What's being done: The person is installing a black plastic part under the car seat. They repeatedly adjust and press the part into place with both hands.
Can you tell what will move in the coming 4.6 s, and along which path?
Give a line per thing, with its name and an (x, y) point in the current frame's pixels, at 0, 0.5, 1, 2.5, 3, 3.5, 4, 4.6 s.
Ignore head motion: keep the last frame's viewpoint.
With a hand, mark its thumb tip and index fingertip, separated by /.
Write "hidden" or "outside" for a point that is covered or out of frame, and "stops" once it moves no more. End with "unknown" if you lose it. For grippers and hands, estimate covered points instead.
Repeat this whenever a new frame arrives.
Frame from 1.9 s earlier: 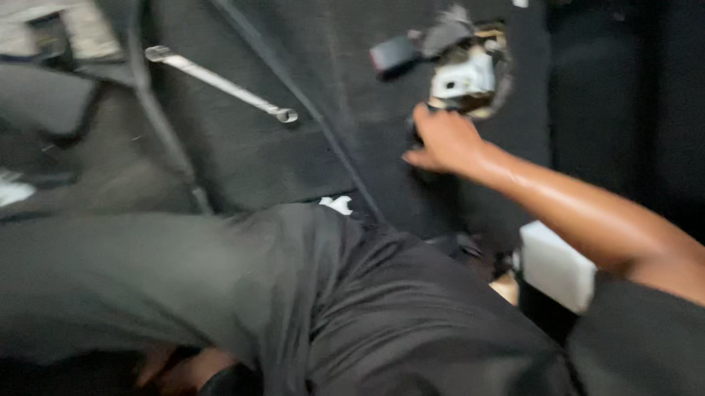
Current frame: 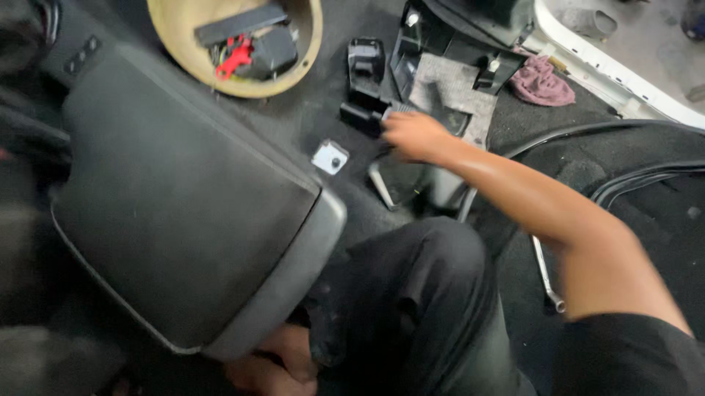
black plastic seat rail cover: (372, 118) (377, 109) hidden (356, 293) (286, 349) (244, 303) (271, 273) (255, 291)
left hand: (122, 359)/(103, 369) (119, 375)/(101, 383) outside (128, 360)/(90, 384) (108, 345)/(74, 371) (131, 353)/(81, 371) outside (237, 359)/(226, 354)
right hand: (397, 153)/(391, 142) (428, 107)/(434, 98) (345, 158)/(352, 140) (376, 299)/(356, 255) (317, 353)/(292, 297) (266, 318)/(266, 276) (283, 308)/(284, 275) (287, 323)/(267, 287)

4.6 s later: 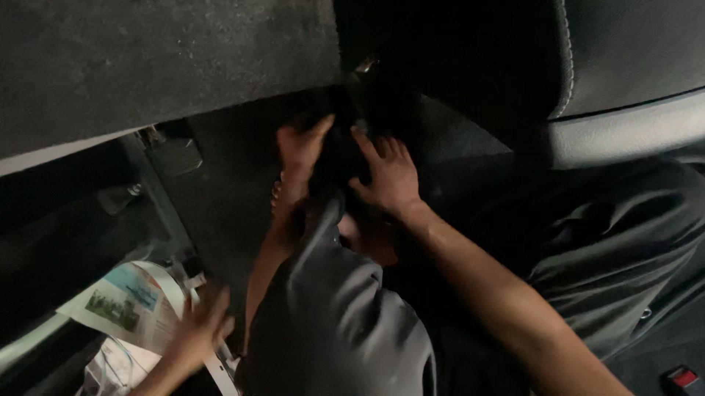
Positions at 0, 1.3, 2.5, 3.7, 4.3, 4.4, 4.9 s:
black plastic seat rail cover: (346, 130) (366, 136) (367, 115) (358, 115) (357, 106) stops
left hand: (283, 183)/(270, 171) (354, 102)/(341, 106) (349, 91)/(329, 89) (342, 99)/(326, 110) (347, 87)/(334, 106) (349, 83)/(338, 94) (352, 82)/(331, 86)
right hand: (353, 181)/(358, 133) (393, 201)/(396, 196) (368, 153)/(354, 133) (354, 157)/(342, 139) (354, 151)/(344, 139) (353, 151)/(345, 139) (353, 143)/(346, 132)

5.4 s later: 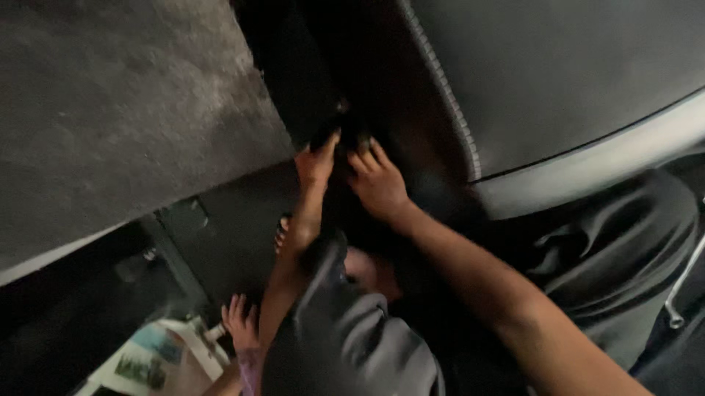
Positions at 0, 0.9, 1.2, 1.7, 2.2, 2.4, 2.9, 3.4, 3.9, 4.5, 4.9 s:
left hand: (337, 124)/(337, 116) (342, 125)/(325, 123) (277, 309)/(257, 292) (272, 318)/(254, 305) (273, 319)/(255, 305) (273, 320)/(255, 304) (271, 319)/(255, 304) (268, 314)/(254, 300) (261, 310)/(256, 298) (232, 263)/(199, 245) (219, 227)/(188, 220)
right hand: (353, 182)/(353, 175) (360, 183)/(351, 173) (359, 176)/(344, 166) (355, 171)/(340, 164) (368, 166)/(340, 156) (364, 166)/(339, 152) (365, 159)/(364, 176) (360, 144)/(363, 154) (367, 146)/(364, 156) (351, 163)/(354, 165) (373, 153)/(368, 144)

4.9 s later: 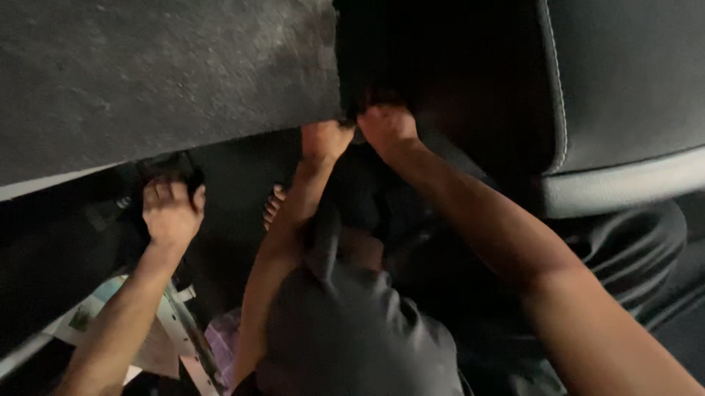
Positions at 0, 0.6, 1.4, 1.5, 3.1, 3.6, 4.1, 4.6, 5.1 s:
black plastic seat rail cover: (361, 110) (366, 117) (371, 97) (372, 93) hidden (375, 103) (363, 110) (362, 108) (350, 113)
left hand: (205, 184)/(171, 172) (200, 172)/(175, 159) (368, 100)/(344, 70) (376, 88)/(355, 62) unknown
right hand: (375, 134)/(371, 124) (386, 101)/(382, 87) (375, 69)/(374, 50) (363, 53)/(363, 33) unknown

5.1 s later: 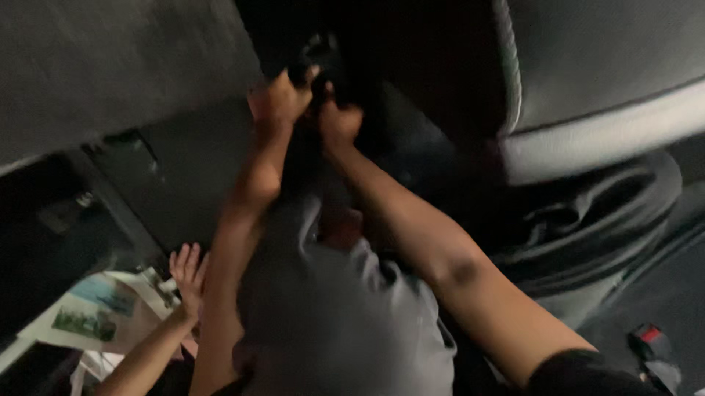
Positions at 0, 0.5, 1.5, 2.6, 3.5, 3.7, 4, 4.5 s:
black plastic seat rail cover: (317, 73) (322, 68) (324, 66) (330, 89) (323, 62) (319, 70) (320, 77) (331, 88)
left hand: (332, 44)/(302, 50) (237, 245)/(224, 216) (215, 267)/(210, 243) (214, 271)/(208, 247) (216, 268)/(211, 243) stops
right hand: (324, 71)/(324, 93) (340, 75)/(334, 86) (338, 89)/(340, 106) (339, 70)/(340, 82) (329, 92)/(334, 83) (337, 72)/(328, 80) (336, 85)/(323, 82) (335, 110)/(331, 115)

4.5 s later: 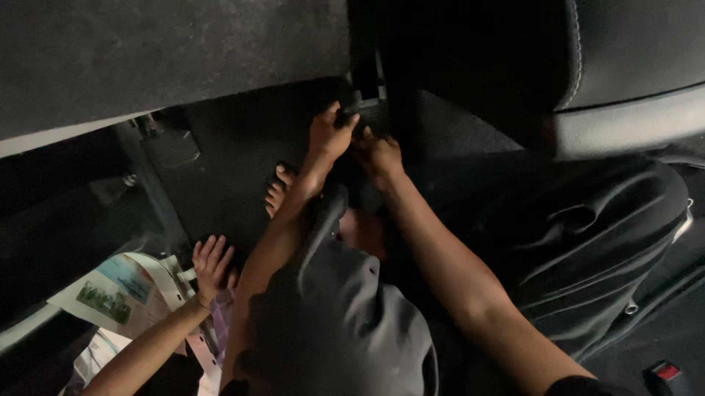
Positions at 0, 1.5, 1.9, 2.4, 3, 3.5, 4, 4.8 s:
black plastic seat rail cover: (366, 106) (375, 103) (367, 100) (363, 83) (366, 93) (363, 91) (371, 89) (360, 98)
right hand: (367, 126)/(363, 130) (367, 110)/(376, 81) (360, 112)/(378, 72) (360, 129)/(357, 102) (357, 140)/(363, 112) (357, 137)/(371, 105) (360, 141)/(371, 103) (355, 175)/(360, 138)

